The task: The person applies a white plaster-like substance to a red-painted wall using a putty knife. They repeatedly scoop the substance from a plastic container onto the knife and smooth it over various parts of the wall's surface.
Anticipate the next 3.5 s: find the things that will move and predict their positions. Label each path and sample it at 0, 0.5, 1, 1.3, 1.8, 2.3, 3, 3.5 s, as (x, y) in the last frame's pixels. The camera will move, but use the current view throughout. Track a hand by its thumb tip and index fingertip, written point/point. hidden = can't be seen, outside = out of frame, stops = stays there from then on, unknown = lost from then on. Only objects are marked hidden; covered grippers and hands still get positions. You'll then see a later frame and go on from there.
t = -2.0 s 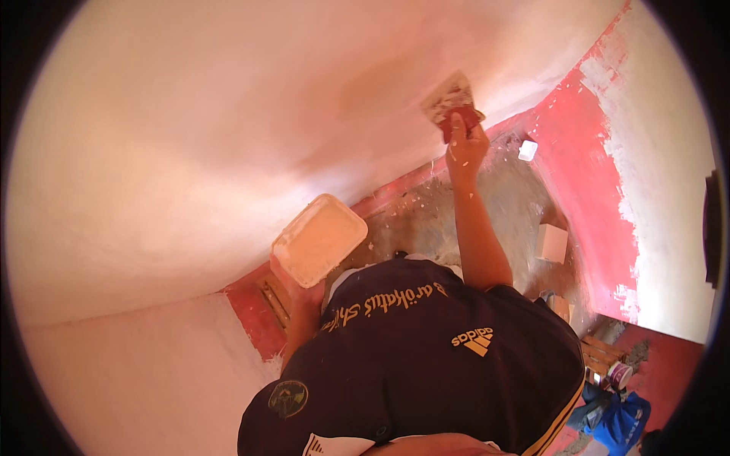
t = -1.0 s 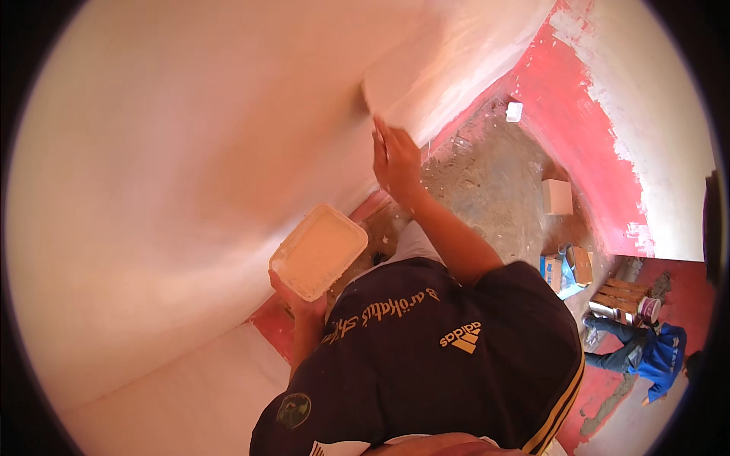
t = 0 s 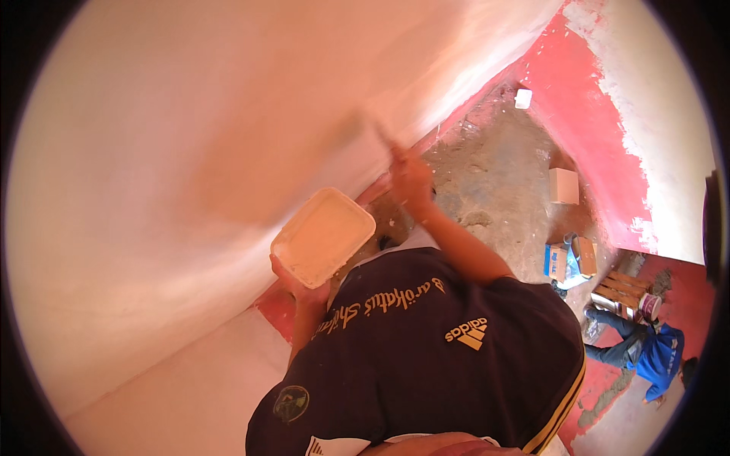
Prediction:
plastic tub of plaster: (325, 242) (337, 250) (306, 247) (354, 229) (354, 235) (348, 233) (356, 223) (405, 229)
red-handled putty knife: (381, 133) (441, 125) (373, 165) (380, 207) (347, 236) (342, 238) (340, 226) (399, 224)
right hand: (400, 145)/(401, 136) (445, 131)/(443, 123) (382, 177)/(385, 168) (397, 204)/(388, 179) (359, 228)/(340, 222) (353, 229)/(333, 224) (342, 220)/(327, 210) (403, 218)/(388, 207)

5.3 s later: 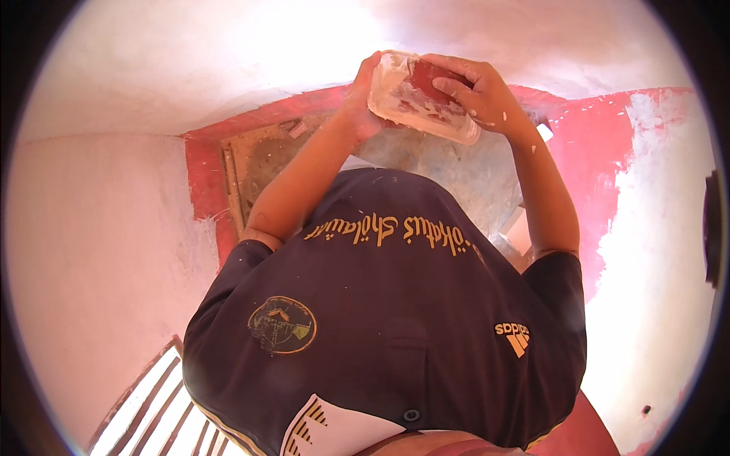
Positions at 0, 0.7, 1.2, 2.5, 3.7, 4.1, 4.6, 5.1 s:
plastic tub of plaster: (417, 103) (462, 102) (481, 100) outside outside outside outside outside
red-handled putty knife: (424, 89) (518, 66) (549, 95) outside outside outside outside outside
left hand: (374, 49)/(413, 61) (419, 49)/(452, 63) (431, 51)/(464, 67) outside outside outside outside outside
right hand: (438, 82)/(422, 63) (546, 69)/(543, 47) (562, 107)/(556, 89) outside outside outside outside outside

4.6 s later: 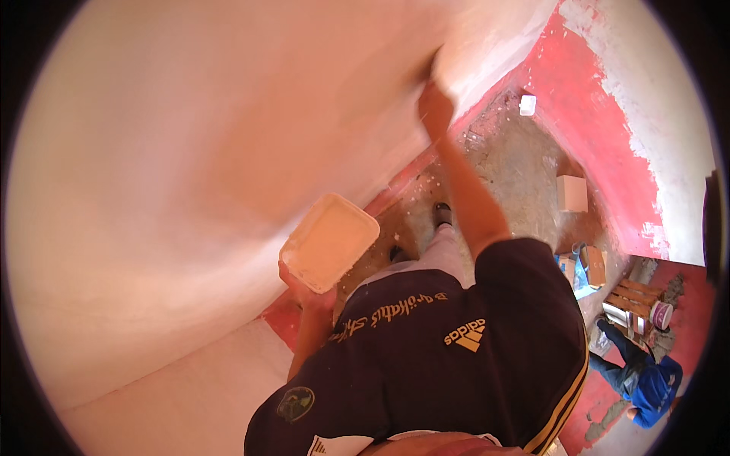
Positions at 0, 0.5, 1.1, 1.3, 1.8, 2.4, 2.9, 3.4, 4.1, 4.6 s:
plastic tub of plaster: (330, 243) (312, 247) (304, 237) (299, 257) (298, 257) (292, 258) (301, 258) (318, 227) (321, 213) (325, 225)
red-handled putty knife: (436, 70) (428, 53) (383, 120) (405, 138) (348, 182) (384, 155) (360, 156) (389, 90) (425, 79) (420, 98)
left hand: (277, 270)/(294, 242) (267, 274)/(281, 245) (259, 261)/(271, 235) (257, 270)/(271, 244) (256, 283)/(272, 257) (253, 285)/(265, 259) (273, 278)/(269, 261) (271, 247)/(288, 221) (271, 235)/(291, 208) (280, 242)/(298, 220)
right hand: (415, 101)/(416, 100) (421, 89)/(422, 88) (386, 138)/(386, 134) (419, 149)/(418, 141) (367, 182)/(367, 176) (393, 161)/(391, 153) (376, 157)/(373, 151) (405, 99)/(403, 98) (427, 90)/(427, 89) (427, 105)/(428, 107)

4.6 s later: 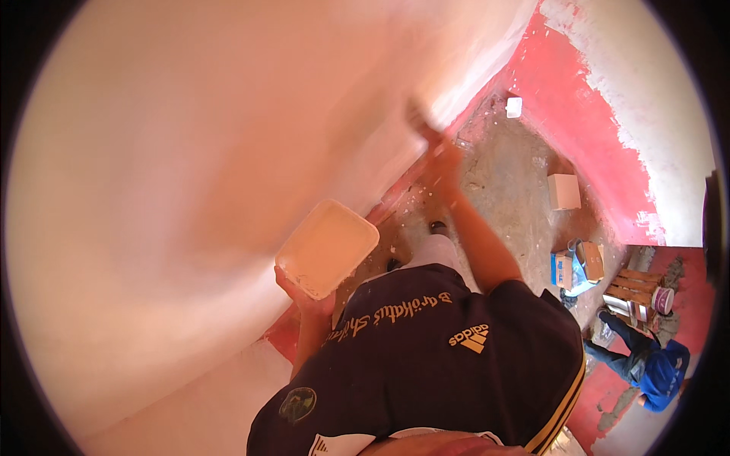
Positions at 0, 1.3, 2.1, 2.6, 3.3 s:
plastic tub of plaster: (327, 249) (472, 156) (411, 216) (392, 233) (380, 240)
red-handled putty knife: (423, 123) (512, 41) (436, 130) (428, 99) (423, 118)
left hand: (284, 264)/(301, 243) (456, 167)/(443, 155) (386, 237)/(377, 220) (377, 249)/(357, 234) (334, 269)/(348, 239)
right hand: (430, 130)/(431, 132) (507, 57)/(505, 60) (449, 129)/(447, 126) (438, 111)/(436, 111) (438, 123)/(436, 118)

